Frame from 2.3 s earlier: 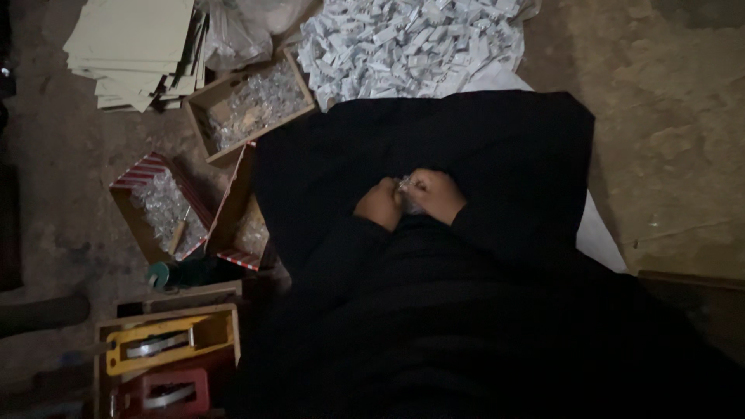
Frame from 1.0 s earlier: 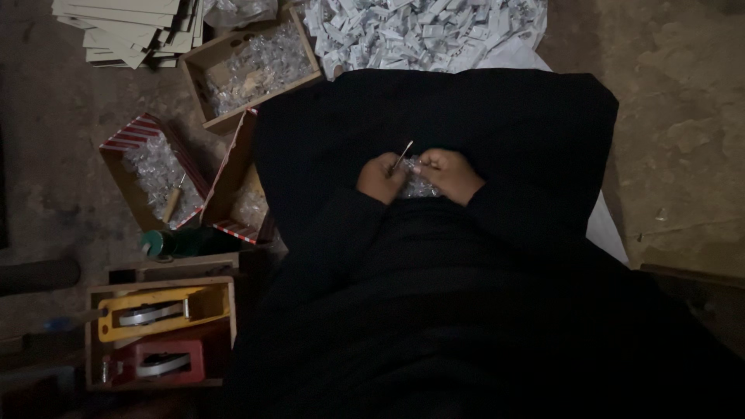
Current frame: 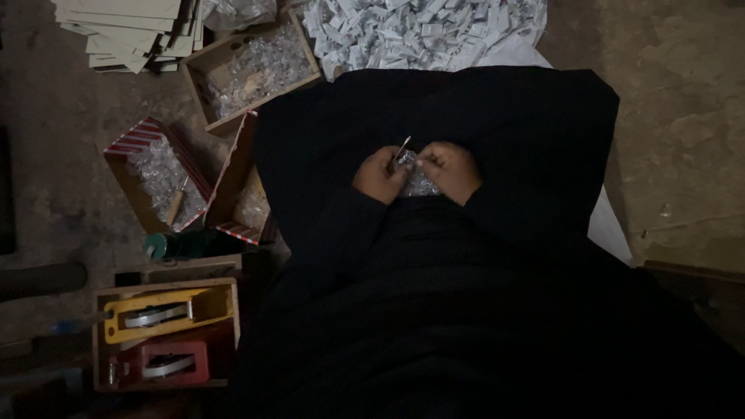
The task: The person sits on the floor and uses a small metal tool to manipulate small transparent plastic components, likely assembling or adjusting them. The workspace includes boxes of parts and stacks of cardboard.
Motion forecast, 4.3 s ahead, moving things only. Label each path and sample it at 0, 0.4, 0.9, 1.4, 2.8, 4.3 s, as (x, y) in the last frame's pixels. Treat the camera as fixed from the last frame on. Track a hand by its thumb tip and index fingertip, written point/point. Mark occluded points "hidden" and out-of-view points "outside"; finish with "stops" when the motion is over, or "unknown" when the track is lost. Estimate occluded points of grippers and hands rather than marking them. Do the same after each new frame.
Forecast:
small metal screwdriver: (399, 152) (397, 153) (400, 151) (367, 139) (396, 151) (410, 163)
small transparent plastic component: (410, 158) (411, 160) (405, 163) (388, 154) (409, 162) (420, 152)
left hand: (403, 170)/(404, 159) (403, 165)/(406, 167) (405, 163)/(406, 167) (379, 157)/(387, 150) (401, 165)/(404, 162) (404, 171)/(404, 171)
right hand: (420, 160)/(418, 165) (420, 160)/(419, 164) (415, 167)/(411, 163) (438, 148)/(439, 128) (415, 164)/(413, 167) (425, 150)/(421, 154)

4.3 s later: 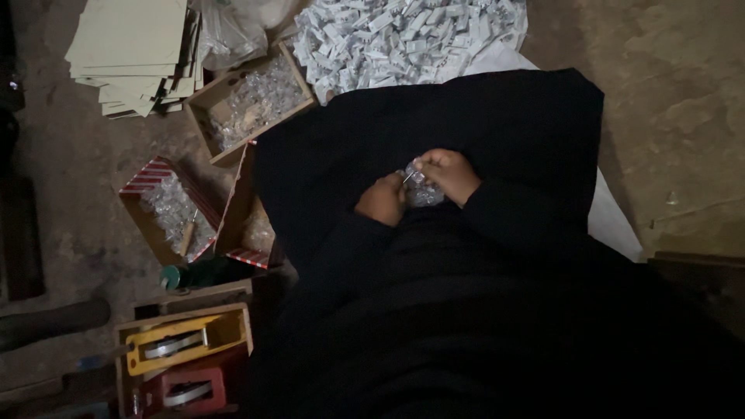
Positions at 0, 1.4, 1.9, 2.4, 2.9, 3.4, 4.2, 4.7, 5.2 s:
small metal screwdriver: (406, 179) (389, 166) (392, 167) (384, 164) (398, 173) (389, 165) (378, 164) (384, 165) (385, 165)
small transparent plastic component: (414, 168) (405, 176) (407, 174) (404, 177) (405, 181) (401, 176) (393, 181) (398, 180) (399, 185)
left hand: (401, 188)/(401, 187) (398, 177)/(400, 181) (394, 181)/(397, 180) (387, 178)/(388, 177) (399, 185)/(404, 175) (393, 176)/(398, 176) (387, 181)/(394, 176) (393, 183)/(398, 179) (396, 184)/(400, 178)
right hand: (419, 165)/(416, 169) (411, 187)/(413, 184) (413, 177)/(412, 181) (415, 181)/(416, 182) (411, 183)/(410, 182) (411, 187)/(409, 187) (423, 181)/(416, 164) (409, 192)/(405, 183) (408, 192)/(405, 186)

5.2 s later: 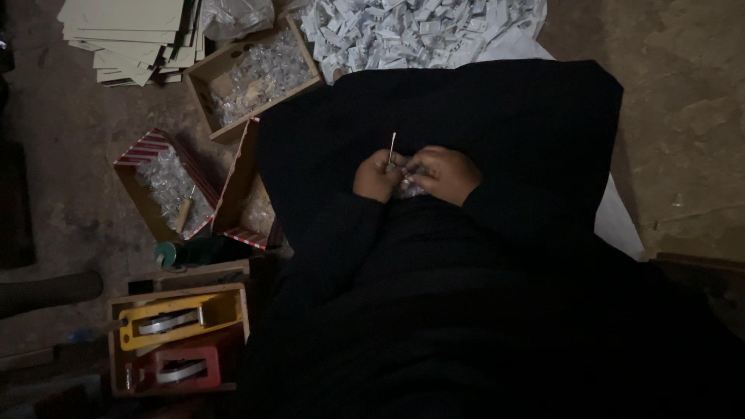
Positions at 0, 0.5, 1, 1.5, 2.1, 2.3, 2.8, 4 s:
small metal screwdriver: (391, 149) (383, 147) (385, 149) (387, 149) (378, 148) (375, 143) (387, 148) (410, 159)
small transparent plastic component: (404, 171) (402, 162) (401, 162) (400, 162) (396, 158) (395, 162) (410, 158) (418, 159)
left hand: (401, 169)/(405, 163) (400, 163)/(399, 160) (400, 158)/(398, 166) (398, 158)/(401, 164) (391, 160)/(395, 160) (387, 156)/(394, 154) (399, 160)/(402, 153) (402, 172)/(410, 173)
right hand: (413, 178)/(411, 172) (434, 164)/(428, 147) (428, 176)/(428, 166) (428, 166)/(426, 164) (423, 161)/(417, 155) (423, 169)/(421, 153) (419, 162)/(416, 158) (430, 149)/(426, 154)

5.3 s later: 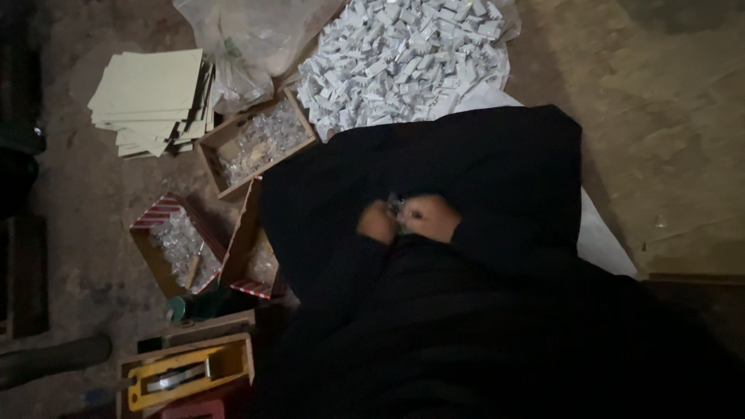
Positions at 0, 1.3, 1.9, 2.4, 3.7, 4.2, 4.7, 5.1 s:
left hand: (386, 210)/(387, 212) (392, 212)/(391, 210) (382, 210)/(380, 207) (400, 216)/(402, 216) (391, 206)/(395, 207) (401, 206)/(402, 212) stops
right hand: (402, 220)/(404, 224) (406, 212)/(410, 217) (412, 217)/(416, 218) (408, 220)/(411, 220) (417, 198)/(414, 188) (410, 205)/(409, 208) stops

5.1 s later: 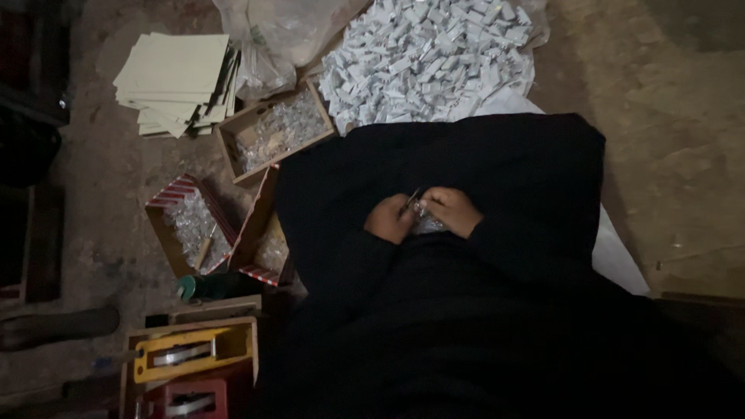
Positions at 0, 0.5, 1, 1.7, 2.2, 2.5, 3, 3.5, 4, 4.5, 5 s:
small metal screwdriver: (410, 199) (317, 187) (234, 222) (270, 230) (273, 177) (426, 209) (408, 194) (414, 202) (410, 203) (409, 202) (418, 205)
small transparent plastic component: (418, 206) (338, 191) (254, 222) hidden hidden hidden hidden hidden hidden hidden hidden
small transparent plastic component: hidden hidden hidden hidden hidden hidden (413, 196) (418, 204) (418, 205) (420, 202) (424, 208)
left hand: (411, 207)/(413, 204) (328, 196)/(329, 195) (248, 225)/(243, 226) (274, 236)/(264, 233) (286, 183)/(279, 180) (418, 217)/(417, 211) (408, 201)/(408, 200) (410, 204)/(415, 205) (410, 208)/(413, 207) (411, 205)/(413, 207) (416, 210)/(415, 210)
right hand: (423, 203)/(421, 209) (427, 209)/(425, 208) (433, 206)/(432, 207) (430, 206)/(429, 207) (450, 181)/(453, 162) (464, 173)/(472, 149) (438, 190)/(436, 176) (427, 205)/(425, 199) (425, 209)/(419, 205) (432, 200)/(427, 197) (427, 213)/(426, 217)

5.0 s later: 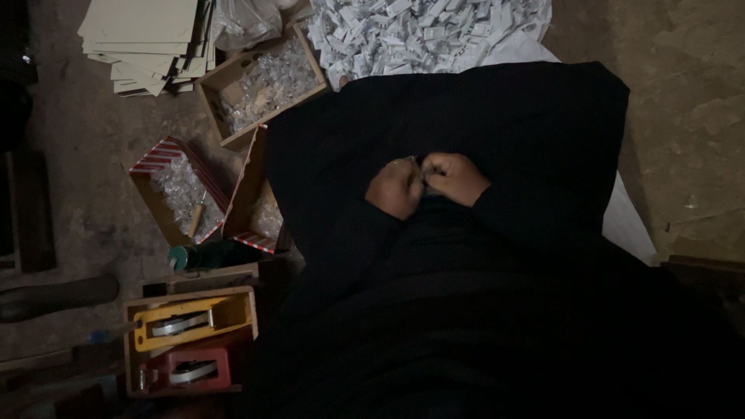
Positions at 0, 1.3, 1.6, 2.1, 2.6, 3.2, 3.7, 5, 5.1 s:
small metal screwdriver: (417, 170) (415, 169) (423, 157) (418, 156) (421, 162) (416, 165) (413, 166) (412, 160) (396, 161)
small transparent plastic component: (424, 172) (418, 167) (416, 166) (420, 170) (423, 171) (418, 176) (416, 174) (422, 175) (408, 166)
left hand: (415, 175)/(414, 175) (410, 179)/(411, 173) (413, 170)/(411, 165) (417, 175)/(413, 168) (424, 177)/(421, 176) (419, 182)/(410, 178) (408, 183)/(407, 179) (414, 173)/(420, 169) (401, 168)/(401, 170)
right hand: (427, 177)/(425, 182) (426, 165)/(423, 168) (425, 159)/(423, 138) (425, 176)/(425, 172) (431, 176)/(430, 178) (427, 181)/(429, 186) (427, 171)/(425, 170) (437, 179)/(435, 176) (433, 181)/(432, 176)

